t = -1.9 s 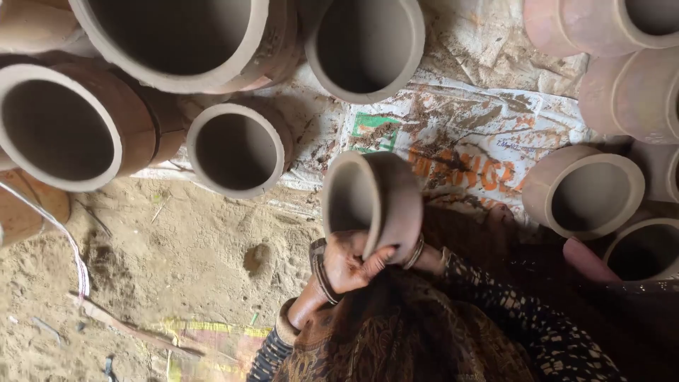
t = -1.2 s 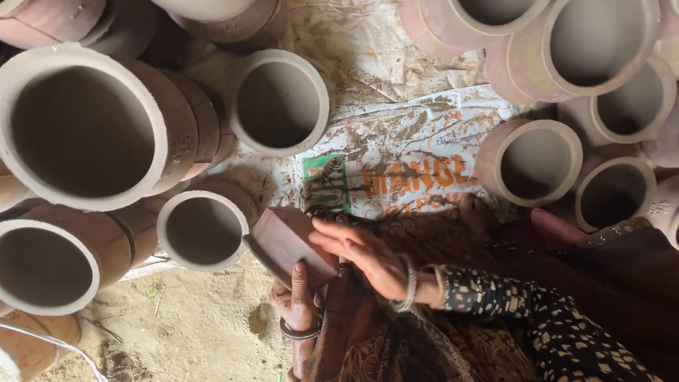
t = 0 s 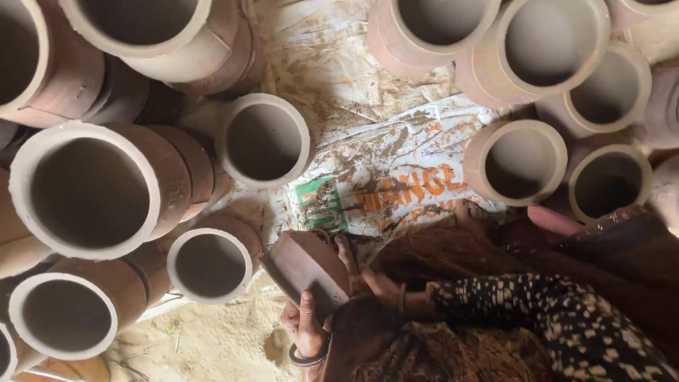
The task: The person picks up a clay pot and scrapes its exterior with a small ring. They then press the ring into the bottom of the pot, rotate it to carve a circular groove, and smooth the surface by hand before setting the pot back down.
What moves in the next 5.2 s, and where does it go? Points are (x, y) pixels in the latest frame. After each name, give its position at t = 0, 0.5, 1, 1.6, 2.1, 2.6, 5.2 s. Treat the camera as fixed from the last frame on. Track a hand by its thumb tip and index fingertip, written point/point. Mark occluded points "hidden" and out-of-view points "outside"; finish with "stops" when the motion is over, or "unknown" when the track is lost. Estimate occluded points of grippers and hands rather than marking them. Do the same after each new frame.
shallow grey clay pot: (306, 271) (313, 262) (383, 246) (358, 72) outside (318, 3) outside
left hand: (306, 295)/(317, 291) (308, 313)/(321, 261) (356, 326)/(362, 280) (344, 310)/(349, 280) (340, 303)/(342, 276) (342, 303)/(345, 276) (335, 283)/(334, 260)
right hand: (354, 259)/(347, 232) (346, 314)/(324, 236) (397, 218)/(379, 169) (414, 70)/(404, 39) outside outside unknown

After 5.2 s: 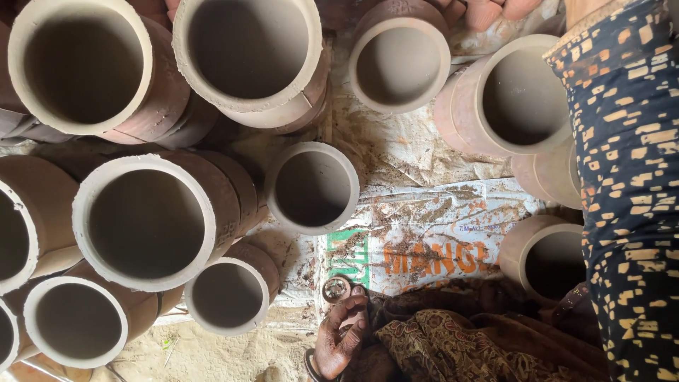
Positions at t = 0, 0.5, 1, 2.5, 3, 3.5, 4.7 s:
small scraping ring: (336, 290) (336, 290) (342, 294) (372, 355) (373, 361) (368, 350) (371, 333)
left hand: (361, 324)/(360, 299) (362, 321)/(360, 298) (350, 310)/(338, 288) (396, 331)/(381, 308) (397, 347)/(377, 316) (392, 339)/(374, 311) (377, 331)/(357, 301)

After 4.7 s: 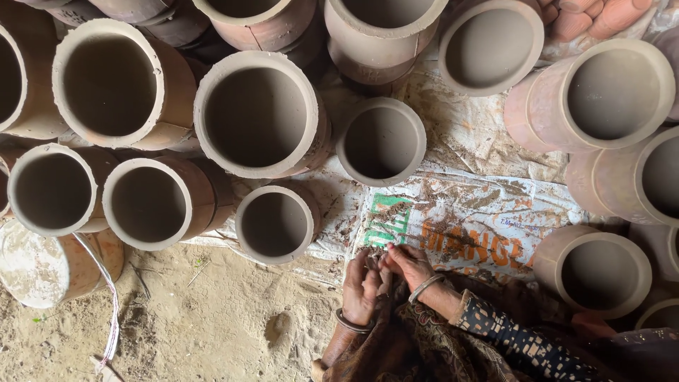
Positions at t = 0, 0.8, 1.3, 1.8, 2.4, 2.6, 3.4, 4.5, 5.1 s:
grey clay pot with pinkish base: (381, 142) (381, 142) (381, 142) (381, 142) (381, 142) (381, 142) (381, 142) (377, 152) (487, 269)
small scraping ring: (378, 267) (376, 272) (373, 269) (375, 285) (374, 284) (376, 286) (366, 277) hidden hidden
left hand: (379, 276)/(367, 249) (381, 277)/(375, 256) (378, 278)/(362, 250) (385, 285)/(375, 258) (389, 288)/(380, 257) (393, 290)/(386, 261) (354, 274)/(356, 252) (373, 280)/(377, 275) (314, 276)/(305, 242)
right hand: (390, 248)/(390, 262) (379, 264)/(382, 265) (391, 264)/(389, 261) (379, 268)/(383, 265) (381, 272)/(379, 266) (378, 271)/(376, 269) (395, 265)/(387, 256) (380, 190)/(380, 180) (502, 298)/(502, 282)

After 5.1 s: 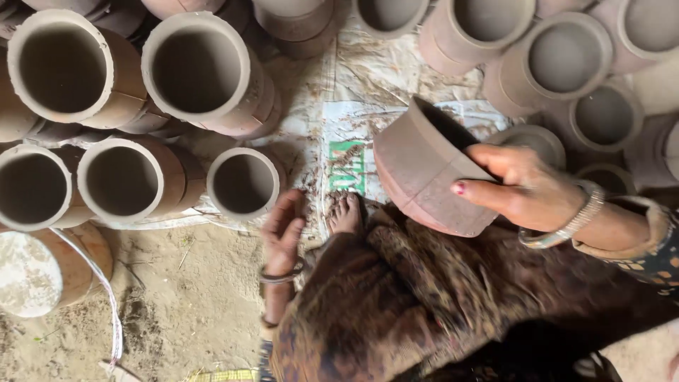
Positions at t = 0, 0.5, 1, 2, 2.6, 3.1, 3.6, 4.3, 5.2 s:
grey clay pot with pinkish base: (437, 170) (436, 196) (449, 194) (461, 195) (474, 189) (454, 193) (426, 235) (416, 230) (403, 218)
small scraping ring: hidden (497, 269) (485, 247) (477, 256) (492, 258) (411, 200) (356, 160) (346, 153) (454, 276)
left hand: (304, 220)/(294, 196) (512, 312)/(515, 232) (498, 288)/(510, 219) (489, 301)/(498, 232) (500, 301)/(508, 232) (346, 154)/(368, 144) (340, 157)/(330, 126) (329, 167)/(326, 137) (468, 317)/(473, 250)
right hand: (456, 197)/(458, 190) (502, 247)/(484, 241) (497, 255)/(474, 243) (528, 229)/(518, 222) (549, 224)/(519, 209) (516, 243)/(503, 226) (485, 214)/(443, 208) (465, 261)/(446, 251) (470, 281)/(450, 274)

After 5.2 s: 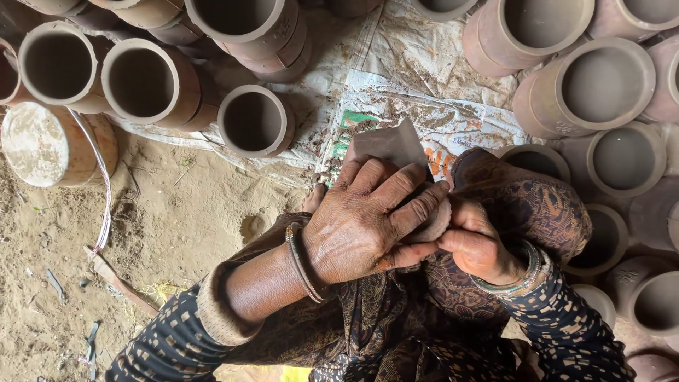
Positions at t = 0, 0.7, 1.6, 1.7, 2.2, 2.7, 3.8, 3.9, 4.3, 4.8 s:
grey clay pot with pinkish base: (393, 170) (396, 175) (398, 205) (401, 194) (436, 175) (437, 174) (419, 180) (420, 180) (428, 178) (431, 172)
small scraping ring: (423, 215) (413, 215) (389, 154) (365, 148) (402, 205) (400, 203) (389, 177) (389, 176) (398, 170) (408, 168)
left hand: (428, 258)/(446, 190) (415, 249)/(420, 177) (393, 200)/(408, 137) (377, 186)/(376, 119) (396, 249)/(421, 181) (394, 238)/(407, 171) (391, 226)/(390, 141) (389, 224)/(387, 144) (409, 216)/(396, 140) (422, 205)/(398, 128)
right hand: (444, 242)/(426, 232) (440, 233)/(429, 228) (435, 240)/(413, 229) (438, 234)/(422, 227) (483, 183)/(457, 168) (489, 188)/(465, 166) (449, 213)/(451, 197) (449, 215)/(451, 199) (464, 194)/(454, 180) (456, 199)/(449, 182)

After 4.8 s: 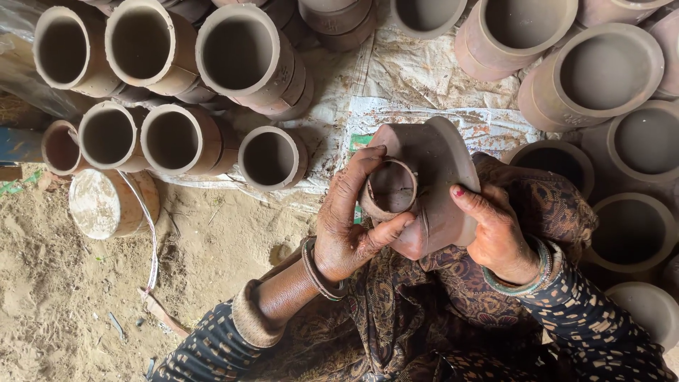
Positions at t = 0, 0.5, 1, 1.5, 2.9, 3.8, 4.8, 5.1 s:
grey clay pot with pinkish base: (424, 187) (418, 193) (422, 197) (422, 194) (423, 191) (432, 198) (409, 199) (409, 204)
small scraping ring: (389, 189) (391, 175) (377, 207) (385, 200) (388, 224) (383, 238) (367, 219) (358, 227)
left hand: (408, 222)/(373, 154) (411, 226)/(381, 153) (383, 248)/(372, 174) (396, 242)/(382, 172) (406, 266)/(390, 190) (404, 278)/(389, 206) (376, 262)/(373, 201) (373, 268)/(356, 198)
right hand: (452, 210)/(444, 194) (450, 212)/(435, 197) (468, 215)/(447, 207) (457, 226)/(452, 212) (471, 201)/(449, 198) (498, 210)/(468, 185) (445, 226)/(434, 221) (449, 228)/(440, 224)

